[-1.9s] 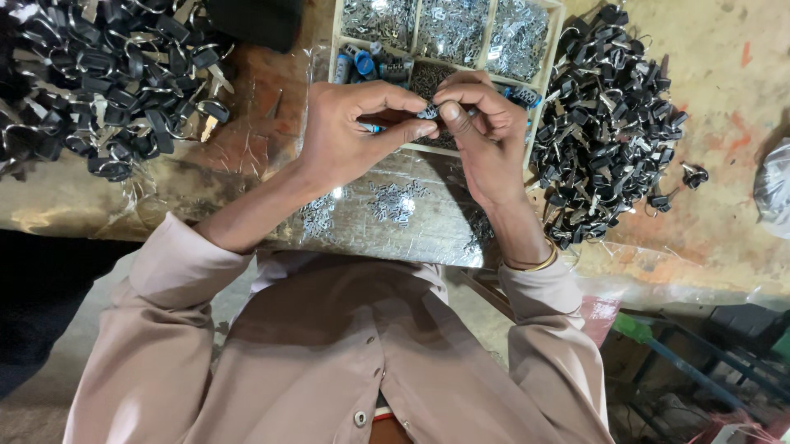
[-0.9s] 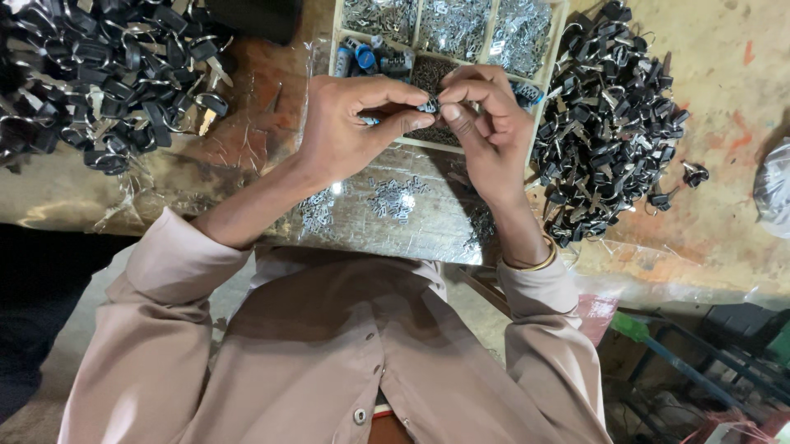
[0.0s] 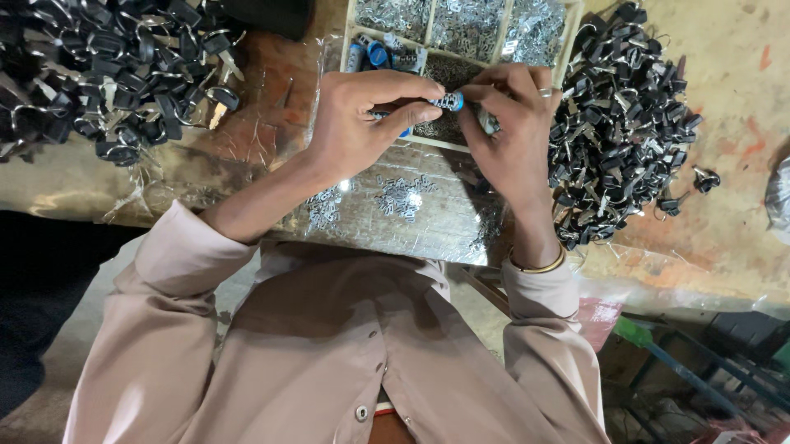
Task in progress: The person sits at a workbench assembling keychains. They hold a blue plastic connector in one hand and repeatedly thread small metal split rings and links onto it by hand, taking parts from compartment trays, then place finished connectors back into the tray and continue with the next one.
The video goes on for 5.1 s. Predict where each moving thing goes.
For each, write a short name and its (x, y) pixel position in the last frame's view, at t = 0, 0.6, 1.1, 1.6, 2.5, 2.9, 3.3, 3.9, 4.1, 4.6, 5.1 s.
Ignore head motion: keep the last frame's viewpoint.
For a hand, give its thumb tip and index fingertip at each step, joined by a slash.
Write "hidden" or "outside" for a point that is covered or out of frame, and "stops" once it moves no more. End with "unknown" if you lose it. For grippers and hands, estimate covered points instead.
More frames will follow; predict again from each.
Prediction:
left hand: (433, 110)/(435, 89) (443, 112)/(453, 91) (440, 115)/(442, 97) (439, 106)/(441, 90) (439, 111)/(441, 95) (440, 110)/(442, 96) (441, 111)/(443, 95) (441, 115)/(441, 97) (442, 115)/(439, 97) (444, 112)/(442, 96) (437, 113)/(434, 98)
right hand: (464, 112)/(467, 100) (478, 100)/(486, 93) (458, 110)/(459, 97) (468, 108)/(473, 96) (466, 108)/(470, 98) (479, 93)/(481, 88) (475, 91)/(487, 88) (466, 99)/(469, 93) (462, 101)/(465, 95) (474, 97)/(473, 88) (462, 100)/(468, 91)

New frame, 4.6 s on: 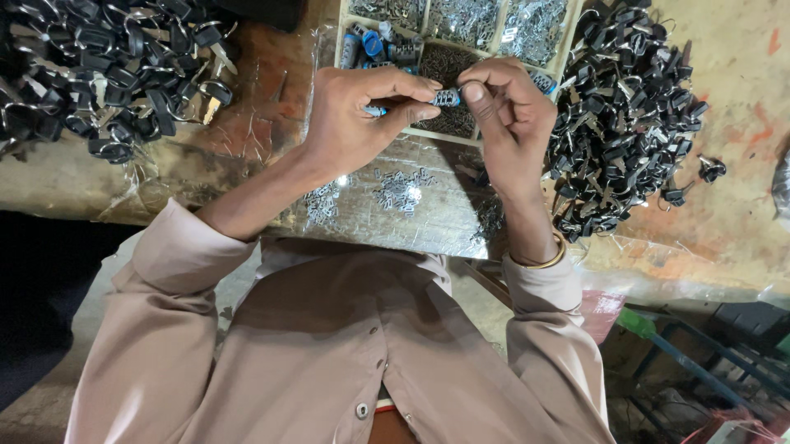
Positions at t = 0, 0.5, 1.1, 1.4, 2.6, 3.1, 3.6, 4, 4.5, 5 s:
blue-capped metal lock cylinder: (446, 97) (437, 99) (432, 104) (439, 106) (266, 270) (341, 290) (367, 284) (354, 286) (323, 283) (372, 283)
left hand: (433, 107)/(430, 91) (425, 108)/(422, 92) (423, 114)/(422, 99) (424, 118)/(423, 103) (260, 281)/(246, 269) (333, 301)/(328, 289) (360, 296)/(355, 284) (345, 296)/(342, 289) (320, 295)/(310, 285) (365, 296)/(360, 284)
right hand: (465, 90)/(464, 81) (452, 94)/(458, 85) (446, 104)/(448, 90) (470, 95)/(469, 75) (312, 310)/(310, 290) (395, 287)/(395, 286) (383, 298)/(388, 294) (365, 297)/(365, 286) (349, 301)/(350, 286) (397, 291)/(401, 283)

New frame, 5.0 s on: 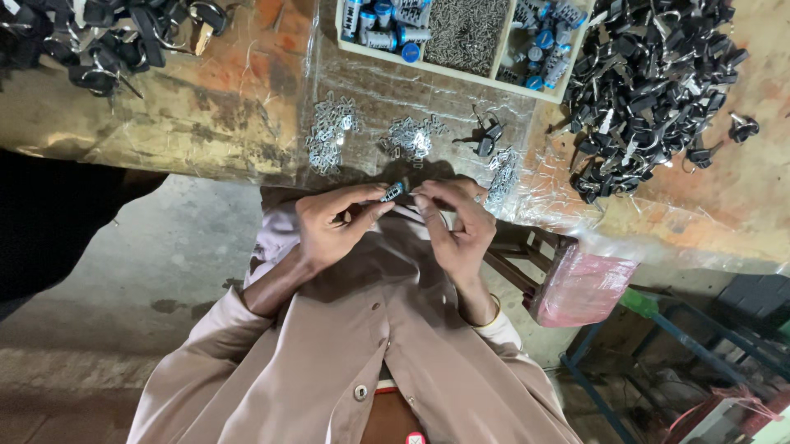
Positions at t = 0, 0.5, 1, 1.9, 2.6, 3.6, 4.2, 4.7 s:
blue-capped metal lock cylinder: (393, 191) (394, 196) (408, 195) (407, 192) (394, 190) (390, 189) (386, 193) (313, 191)
left hand: (384, 207)/(379, 191) (379, 210)/(380, 194) (397, 208)/(394, 194) (395, 204)/(392, 185) (384, 204)/(380, 185) (383, 203)/(377, 185) (370, 207)/(372, 193) (311, 206)/(297, 191)
right hand: (421, 200)/(428, 188) (402, 207)/(422, 189) (442, 195)/(449, 182) (420, 207)/(430, 198) (411, 203)/(416, 178) (415, 200)/(422, 193) (388, 209)/(401, 195) (333, 190)/(342, 166)

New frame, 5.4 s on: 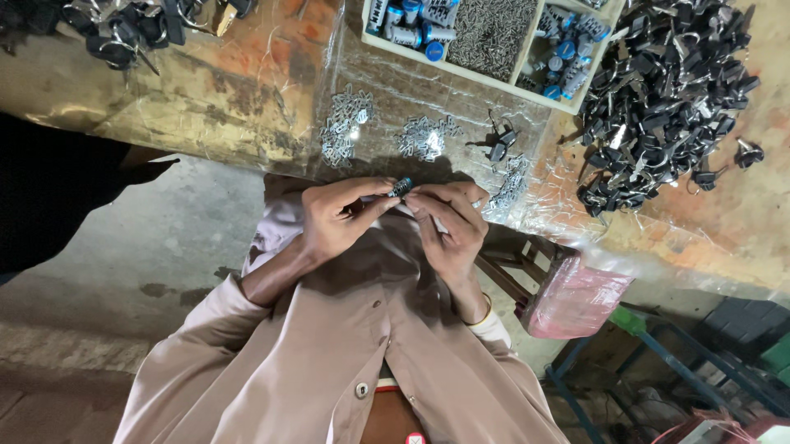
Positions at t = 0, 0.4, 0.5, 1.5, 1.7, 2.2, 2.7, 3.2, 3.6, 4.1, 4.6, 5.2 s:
blue-capped metal lock cylinder: (400, 187) (399, 188) (399, 189) (378, 188) (381, 191) (392, 190) (411, 227) (424, 238) (428, 234) (419, 251) hidden hidden
black-headed keys on a ring: (500, 143) (500, 143) (500, 143) (500, 143) (500, 143) (500, 143) (500, 143) (559, 220) (454, 213) (437, 224) hidden hidden
left hand: (388, 201)/(387, 182) (381, 202)/(386, 184) (380, 203)/(386, 186) (369, 202)/(363, 187) (373, 202)/(366, 187) (376, 205)/(377, 188) (395, 240)/(409, 232) (417, 240)/(428, 229) (421, 235)/(431, 223) (413, 255)/(414, 239) (412, 262)/(406, 251) (465, 212)/(475, 198)
right hand: (415, 206)/(415, 196) (407, 202)/(424, 181) (404, 204)/(427, 179) (392, 214)/(414, 176) (409, 220)/(408, 214) (394, 208)/(406, 190) (421, 238)/(433, 220) (588, 256)/(591, 244) (470, 244)/(485, 228) (438, 265)/(441, 250) unknown

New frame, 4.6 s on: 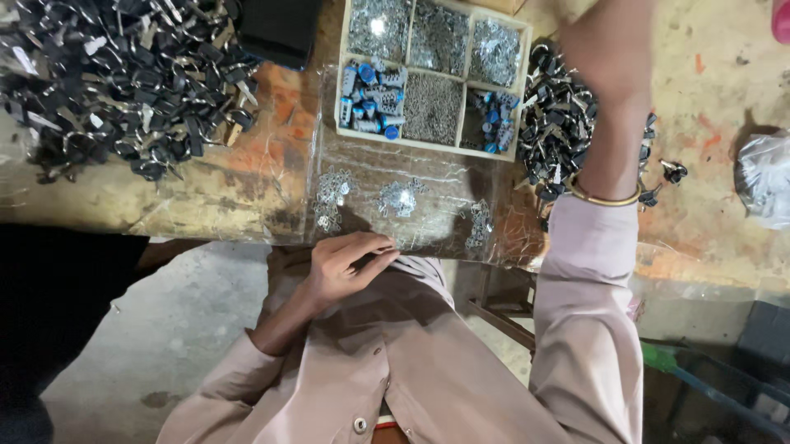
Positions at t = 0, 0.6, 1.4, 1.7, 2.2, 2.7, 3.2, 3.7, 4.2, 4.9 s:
blue-capped metal lock cylinder: hidden hidden hidden hidden (446, 82) (426, 63) (423, 39) (434, 22) (426, 32) (424, 32)
black-headed keys on a ring: hidden hidden hidden (564, 165) (499, 150) (482, 136) (467, 111) hidden hidden hidden
left hand: (394, 252)/(388, 242) (422, 202)/(427, 192) (489, 96)/(509, 86) (510, 95)/(518, 88) (445, 79)/(445, 64) (420, 71)/(424, 47) (417, 53)/(417, 27) (427, 35)/(426, 10) (426, 44)/(422, 24) (423, 44)/(420, 26)

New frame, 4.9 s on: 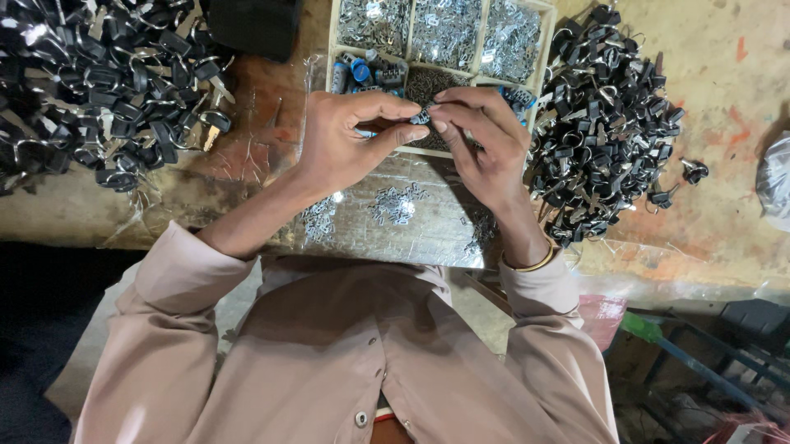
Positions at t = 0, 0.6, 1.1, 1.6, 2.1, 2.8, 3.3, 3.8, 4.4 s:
right hand: (437, 119)/(439, 110) (436, 121)/(435, 115) (432, 125)/(431, 119) (445, 125)/(450, 113) (447, 122)/(450, 111) (452, 120)/(456, 108) (435, 129)/(432, 112) (443, 130)/(448, 118) (445, 127)/(441, 114)

